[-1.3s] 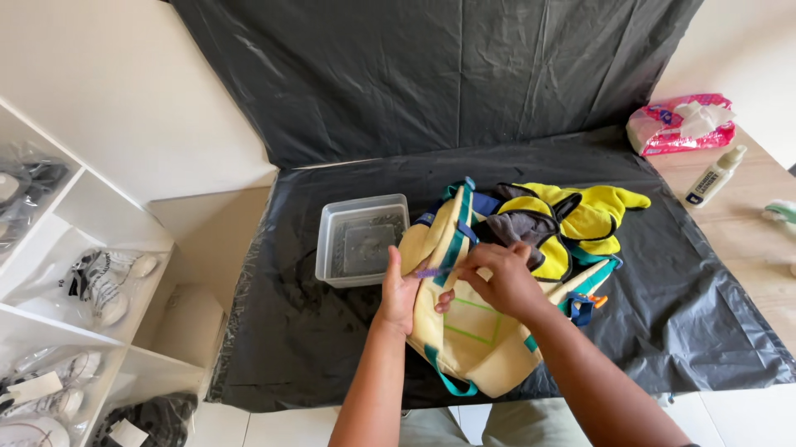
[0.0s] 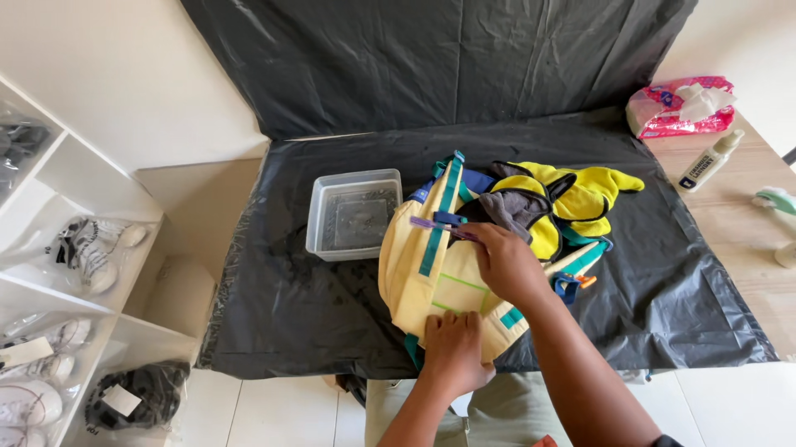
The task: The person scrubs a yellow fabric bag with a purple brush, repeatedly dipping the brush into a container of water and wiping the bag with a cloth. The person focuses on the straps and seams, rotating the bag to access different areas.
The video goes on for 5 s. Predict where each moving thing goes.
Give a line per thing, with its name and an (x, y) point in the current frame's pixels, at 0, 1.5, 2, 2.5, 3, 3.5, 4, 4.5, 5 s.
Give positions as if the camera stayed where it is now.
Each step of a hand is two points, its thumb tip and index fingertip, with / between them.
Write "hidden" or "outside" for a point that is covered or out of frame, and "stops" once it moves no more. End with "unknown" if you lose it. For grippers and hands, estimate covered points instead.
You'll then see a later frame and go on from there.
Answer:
pale yellow backpack: (458, 276) (460, 260) (465, 255) stops
purple brush: (442, 227) (477, 208) (481, 293) (485, 293) (476, 284) (482, 270) (479, 262) (483, 262) (484, 277)
left hand: (490, 365)/(474, 335) (461, 227)/(466, 229) (468, 223)/(458, 222) (465, 229)/(469, 239) (441, 225)/(477, 238) (418, 223)/(479, 231) (410, 226)/(478, 229) (408, 227)/(480, 232) (408, 232)/(480, 236)
right hand: (472, 241)/(458, 227) (499, 218)/(506, 208) (487, 283)/(505, 281) (495, 289)/(509, 285) (492, 283)/(505, 279) (496, 273)/(504, 266) (498, 270)/(504, 258) (501, 265)/(509, 257) (498, 281)/(509, 270)

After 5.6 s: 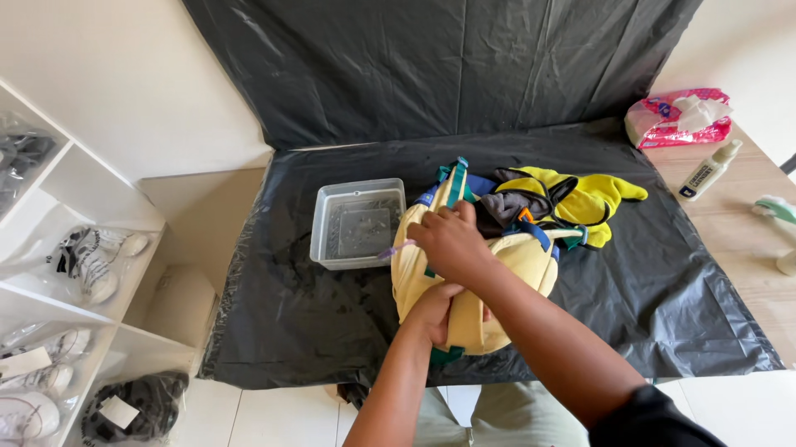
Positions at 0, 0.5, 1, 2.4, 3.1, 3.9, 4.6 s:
purple brush: (398, 248) (375, 224) (435, 200) (480, 271) (492, 250) (481, 267) (496, 251)
left hand: (476, 286)/(480, 278) (472, 283)/(479, 280) (454, 249)/(462, 258) (462, 241)/(467, 251) (451, 247)/(454, 268) (454, 247)/(456, 265) (460, 247)/(457, 268)
right hand: (414, 241)/(420, 238) (386, 216)/(390, 223) (462, 209)/(456, 197) (500, 274)/(508, 275) (510, 256)/(521, 256) (500, 274)/(508, 273) (513, 261)/(522, 258)

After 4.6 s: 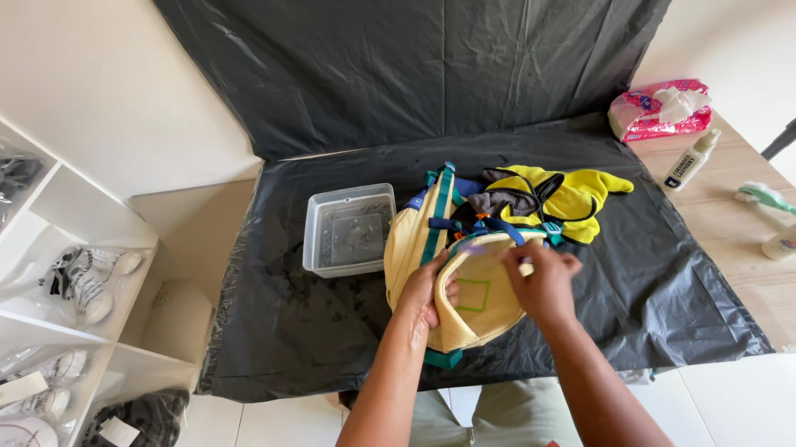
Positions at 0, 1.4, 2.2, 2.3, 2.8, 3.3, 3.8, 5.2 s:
purple brush: (485, 251) (484, 228) (405, 204) (418, 178) (486, 215) (465, 284) (476, 274) (467, 302)
left hand: (450, 249)/(447, 270) (441, 260)/(449, 262) (449, 269)/(452, 239) (448, 268)/(447, 237) (440, 236)/(472, 253) (407, 235)/(470, 241) stops
right hand: (502, 260)/(511, 257) (497, 236)/(508, 236) (421, 208)/(413, 205) (453, 191)/(446, 181) (506, 215)/(514, 211) (474, 278)/(488, 272) (493, 274)/(497, 270) (477, 299)/(485, 299)

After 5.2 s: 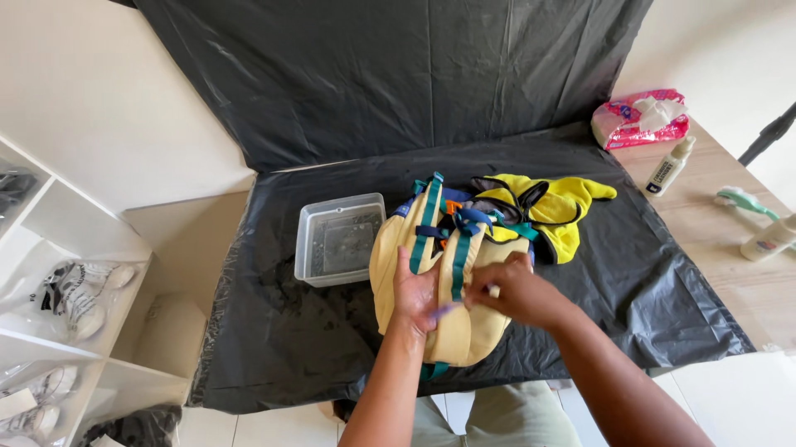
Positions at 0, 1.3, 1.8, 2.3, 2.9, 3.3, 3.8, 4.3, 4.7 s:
purple brush: (453, 307) (450, 288) (457, 275) (482, 172) (596, 100) (428, 281) (414, 248) (453, 304) (503, 185)
yellow and grey cloth: (500, 205) (500, 205) (500, 205) (499, 204) (528, 131) (431, 263) (412, 253) (441, 308) (492, 202)
left hand: (398, 247)/(455, 245) (396, 247)/(453, 248) (396, 254)/(450, 264) (444, 273)/(461, 282) (439, 263)/(456, 251) (389, 232)/(454, 214) (402, 242)/(434, 225) (386, 249)/(452, 216) (429, 249)/(451, 240)
right hand: (462, 304)/(470, 304) (467, 283)/(477, 283) (474, 272)/(484, 276) (483, 194)/(494, 182) (565, 135)/(568, 131) (433, 292)/(442, 281) (424, 264)/(446, 253) (466, 314)/(472, 299) (515, 201)/(530, 189)

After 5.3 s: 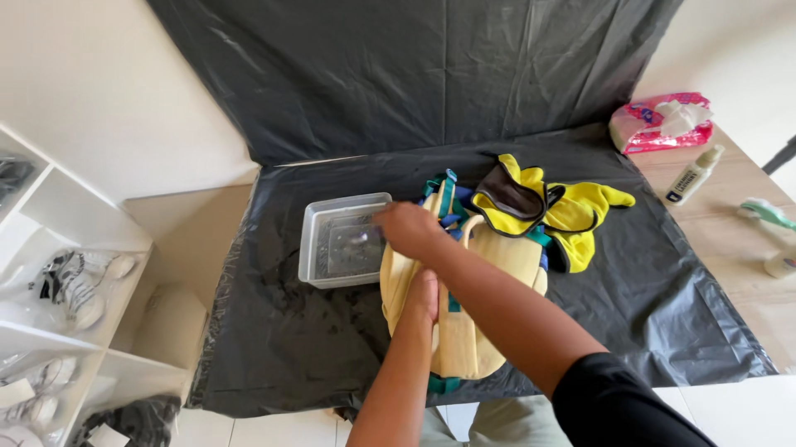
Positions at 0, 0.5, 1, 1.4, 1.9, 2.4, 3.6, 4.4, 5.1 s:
purple brush: (369, 228) (470, 208) (487, 248) (457, 282) (472, 275) (481, 274) (482, 279) (401, 231) (456, 208)
left hand: (449, 263)/(446, 252) (446, 253)/(448, 266) (447, 251)/(450, 276) (451, 254)/(454, 269) (450, 259)/(450, 277) (461, 261)/(459, 271) (465, 293)/(462, 272) (453, 276)/(451, 259) (415, 239)/(427, 250)
right hand: (389, 225)/(390, 232) (491, 225)/(480, 207) (503, 271)/(500, 263) (474, 299)/(473, 292) (493, 293)/(489, 287) (504, 290)/(500, 284) (507, 288)/(503, 285) (440, 249)/(418, 243) (480, 221)/(469, 211)

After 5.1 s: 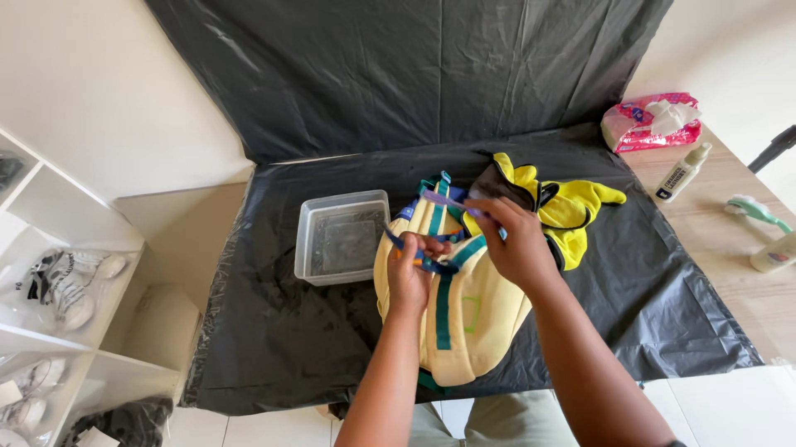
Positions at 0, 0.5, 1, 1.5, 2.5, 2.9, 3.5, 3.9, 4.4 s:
purple brush: (450, 202) (464, 248) (462, 260) (468, 245) (476, 218) (489, 239) (490, 246) (476, 258) (465, 268)
left hand: (409, 234)/(421, 245) (415, 223)/(453, 203) (435, 226)/(464, 203) (425, 223)/(460, 203) (501, 281)/(495, 270) (436, 241)/(479, 253) (416, 250)/(469, 260) (410, 246)/(468, 259) (409, 242)/(471, 242)
right hand: (474, 215)/(462, 205) (478, 250)/(488, 249) (470, 261)/(483, 259) (487, 250)/(491, 249) (505, 225)/(507, 223) (508, 245)/(520, 246) (511, 255)/(516, 260) (493, 267)/(499, 265) (485, 269)/(495, 272)

